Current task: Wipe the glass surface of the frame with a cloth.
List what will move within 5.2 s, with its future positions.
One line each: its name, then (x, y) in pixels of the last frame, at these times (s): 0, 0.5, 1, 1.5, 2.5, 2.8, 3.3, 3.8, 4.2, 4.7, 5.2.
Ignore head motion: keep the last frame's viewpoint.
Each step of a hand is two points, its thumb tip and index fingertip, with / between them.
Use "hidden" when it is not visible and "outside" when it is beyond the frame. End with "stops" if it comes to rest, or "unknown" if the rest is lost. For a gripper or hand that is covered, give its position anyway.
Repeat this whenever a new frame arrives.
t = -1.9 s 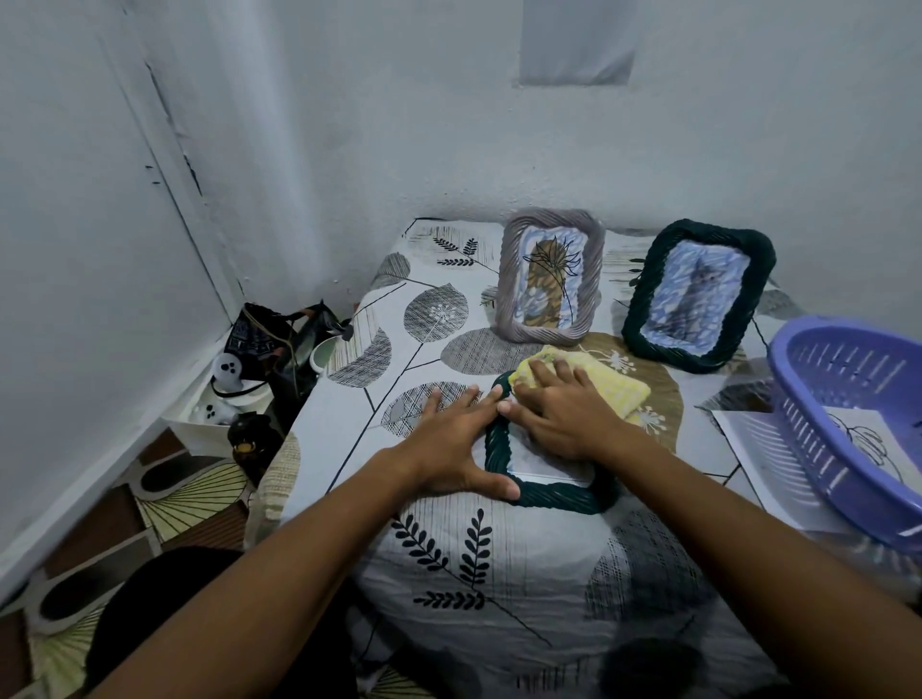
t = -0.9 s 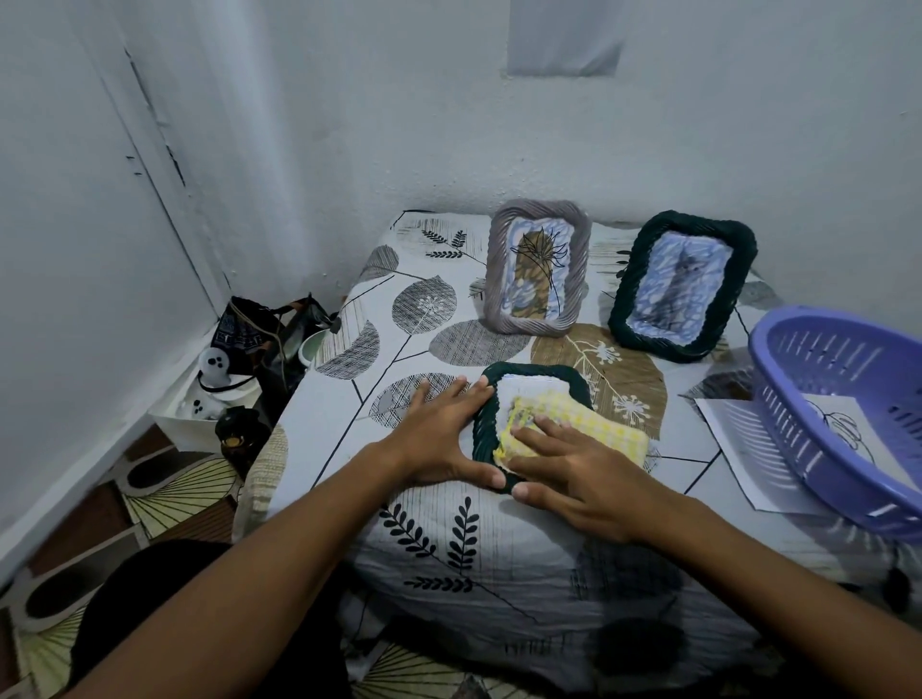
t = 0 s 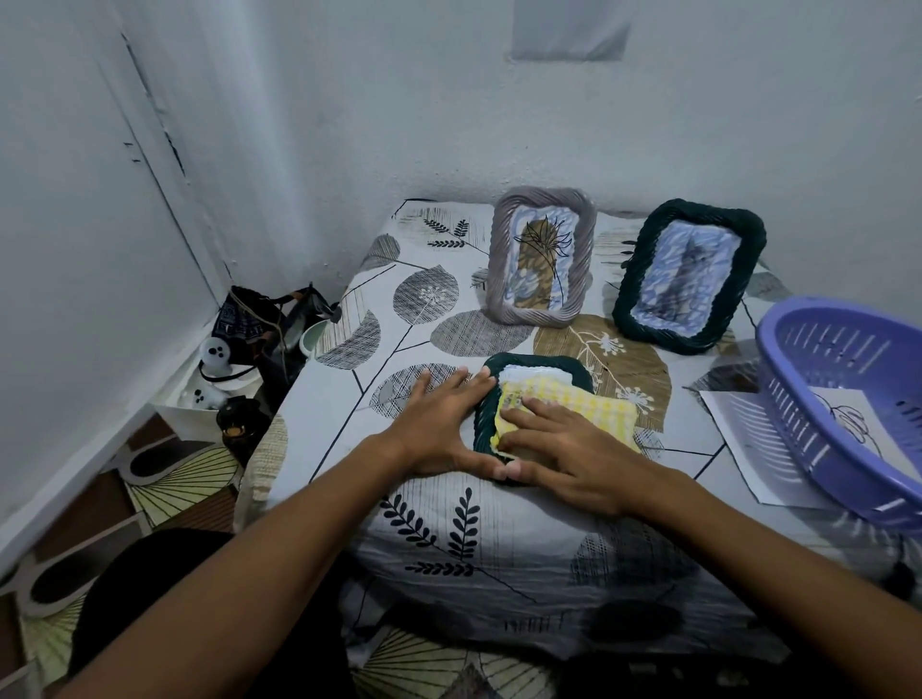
yellow checked cloth: (571, 411) (571, 408) (614, 397) (613, 409) (584, 355) (585, 351) (568, 360) (567, 407) (575, 405) (570, 369) (600, 386)
green frame with rose picture: (530, 404) (532, 405) (535, 420) (536, 420) (538, 426) (538, 426) (534, 434) (529, 406) (529, 407) (531, 439) (532, 424)
right hand: (507, 468)/(490, 441) (518, 466)/(505, 456) (583, 439)/(563, 437) (607, 461)/(569, 456) (525, 379)/(506, 358) (529, 372)/(517, 361) (517, 395)/(497, 385) (524, 452)/(495, 437) (538, 461)/(509, 441) (494, 409)/(495, 368) (545, 428)/(525, 396)

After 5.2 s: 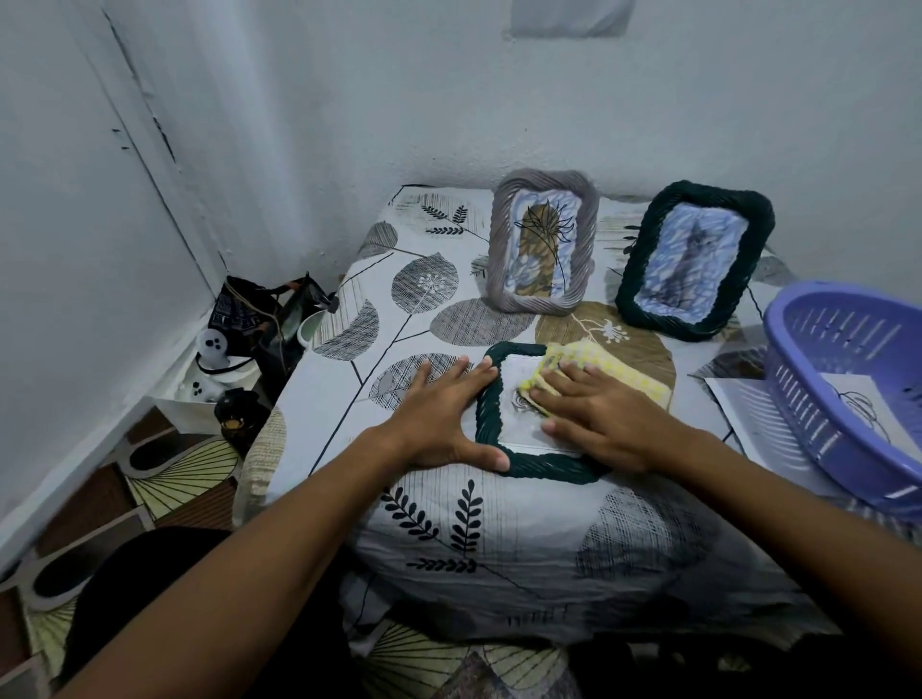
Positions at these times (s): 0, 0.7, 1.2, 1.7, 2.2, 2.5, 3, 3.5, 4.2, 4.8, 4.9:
yellow checked cloth: (605, 375) (586, 377) (585, 382) (608, 360) (589, 399) (624, 375) (629, 380) (612, 361) (606, 378) (580, 353) (579, 352)
green frame with rose picture: (534, 414) (522, 413) (512, 404) (542, 413) (532, 402) (543, 411) (542, 411) (541, 412) (540, 412) (541, 426) (540, 426)
right hand: (549, 419)/(527, 385) (500, 424)/(500, 380) (482, 428)/(506, 397) (538, 397)/(532, 367) (543, 458)/(509, 428) (585, 412)/(559, 398) (574, 420)/(555, 399) (549, 401)/(540, 367) (558, 427)/(532, 411) (507, 388)/(498, 356) (505, 383)/(506, 349)

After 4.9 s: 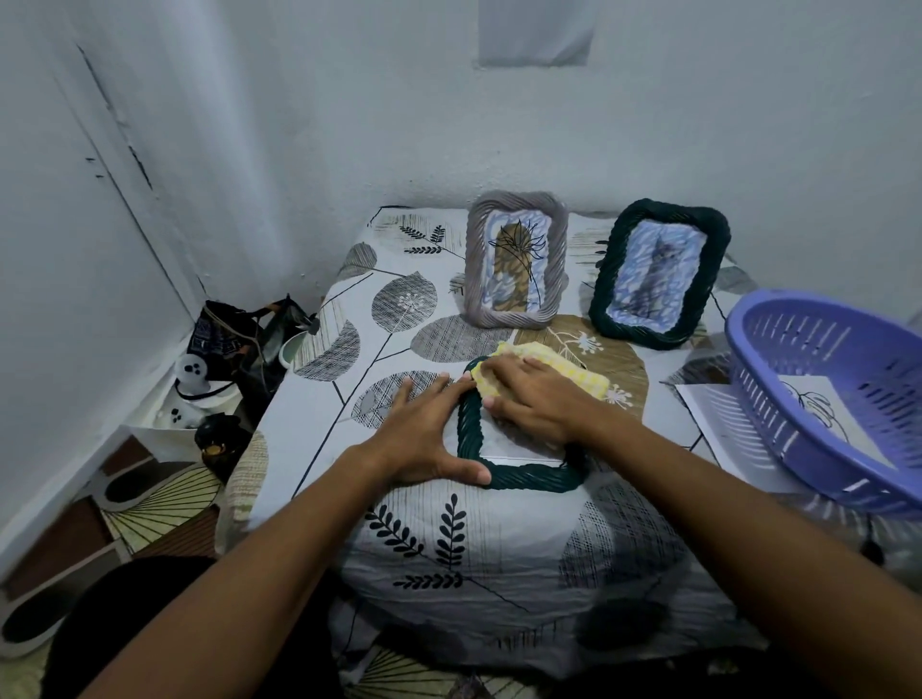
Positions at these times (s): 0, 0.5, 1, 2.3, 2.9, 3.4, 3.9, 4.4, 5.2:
yellow checked cloth: (547, 366) (547, 374) (586, 413) (374, 395) (335, 409) stops
green frame with rose picture: (519, 438) (519, 439) (516, 422) (518, 422) (518, 422) (518, 422) (519, 422) (511, 347) (516, 358)
left hand: (496, 478)/(474, 375) (497, 474)/(471, 372) (498, 474)/(469, 372) (360, 396)/(343, 365) (335, 409)/(293, 372) (427, 383)/(407, 349) (481, 399)/(476, 387) (446, 361)/(424, 322) (456, 349)/(460, 350)
right hand: (484, 397)/(484, 364) (470, 405)/(478, 351) (556, 461)/(532, 419) (399, 398)/(396, 370) (358, 422)/(385, 412) (512, 367)/(519, 365) (562, 413)/(553, 392) (573, 364)/(608, 319) (564, 360)/(571, 329)

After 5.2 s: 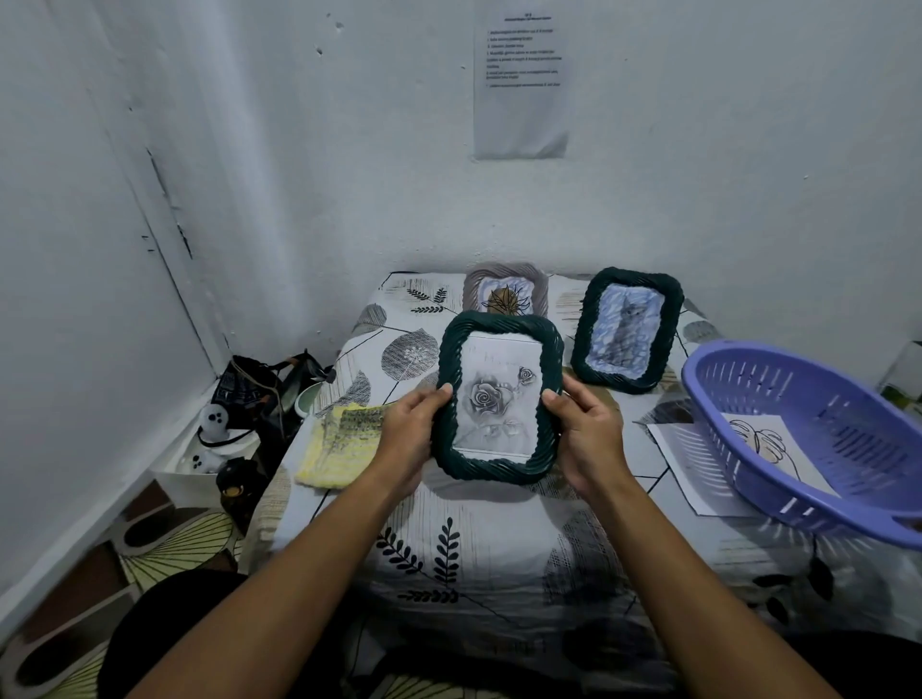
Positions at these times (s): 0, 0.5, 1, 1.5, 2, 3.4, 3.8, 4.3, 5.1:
green frame with rose picture: (497, 396) (491, 401) (401, 336) (376, 321) (376, 331) (412, 313) (389, 317) (376, 327) (374, 328)
left hand: (451, 391)/(454, 392) (440, 371)/(464, 381) (354, 322)/(379, 323) (336, 312)/(359, 311) (338, 323)/(357, 324) (382, 294)/(382, 293) (345, 317)/(351, 316) (333, 308)/(361, 310) (329, 305)/(357, 311)
right hand: (541, 400)/(546, 374) (537, 399)/(539, 372) (452, 333)/(443, 319) (420, 330)/(413, 328) (420, 340)/(416, 336) (453, 314)/(456, 296) (430, 335)/(441, 318) (417, 342)/(413, 333) (414, 342)/(411, 332)

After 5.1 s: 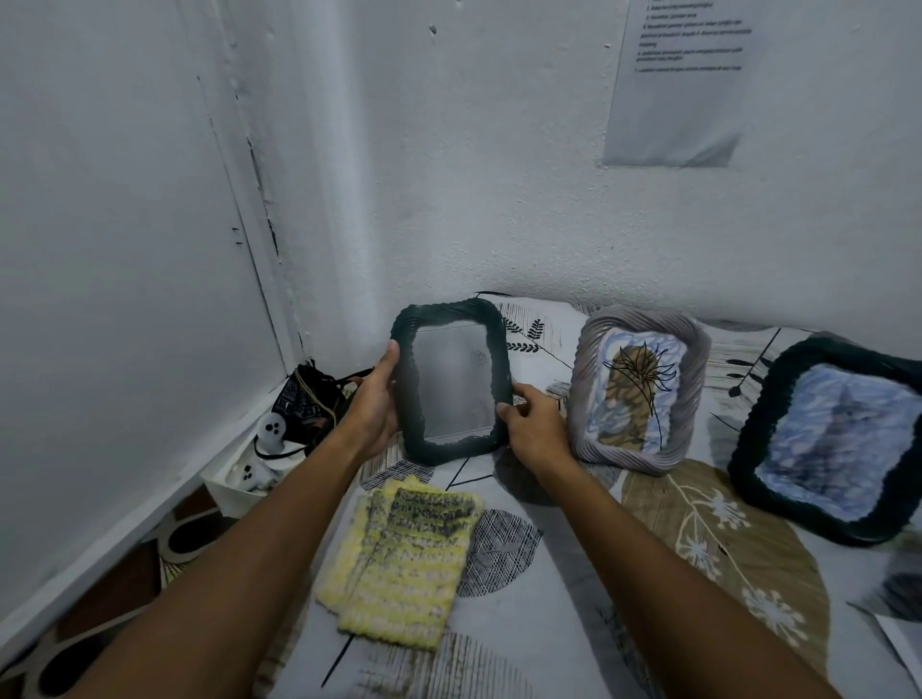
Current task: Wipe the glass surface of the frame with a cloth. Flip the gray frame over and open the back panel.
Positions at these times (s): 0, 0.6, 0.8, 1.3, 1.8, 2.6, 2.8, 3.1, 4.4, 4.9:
gray picture frame: (637, 389) (637, 389) (628, 388) (622, 388) (622, 403) (618, 500) (645, 486) (629, 454) (604, 599) (602, 611)
left hand: (400, 342)/(434, 352) (442, 250)/(439, 244) (556, 286)/(555, 278) (584, 381)/(590, 380) (570, 403)/(583, 403) (576, 510)/(557, 461) (722, 520)/(685, 497) (685, 517)/(669, 511) (547, 578)/(543, 563) (570, 518)/(554, 526)
right hand: (502, 402)/(499, 386) (587, 317)/(614, 294) (677, 334)/(694, 316) (687, 410)/(677, 408) (720, 439)/(703, 430) (729, 604)/(730, 585) (708, 586)/(699, 560) (685, 579)/(680, 522) (719, 629)/(719, 613) (686, 559)/(686, 549)

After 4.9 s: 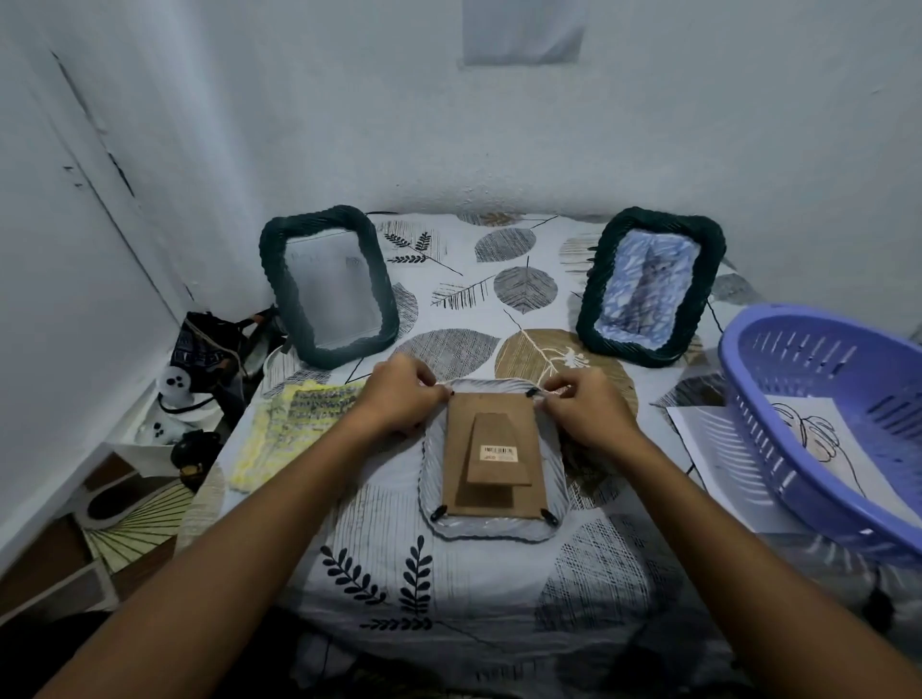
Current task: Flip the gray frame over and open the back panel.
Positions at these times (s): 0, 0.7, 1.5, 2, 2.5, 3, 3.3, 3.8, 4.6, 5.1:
left hand: (448, 385)/(437, 395) (455, 388)/(443, 396) (449, 401)/(427, 408) (449, 498)/(421, 479) (446, 502)/(420, 478) (437, 500)/(415, 474) (450, 441)/(418, 470) (480, 485)/(429, 471) (451, 451)/(449, 432) (423, 443)/(428, 424)
right hand: (537, 397)/(539, 390) (528, 385)/(531, 394) (542, 400)/(551, 412) (532, 495)/(561, 503) (536, 505)/(558, 488) (547, 505)/(556, 474) (539, 448)/(558, 481) (505, 473)/(558, 474) (509, 443)/(513, 446) (541, 436)/(540, 426)

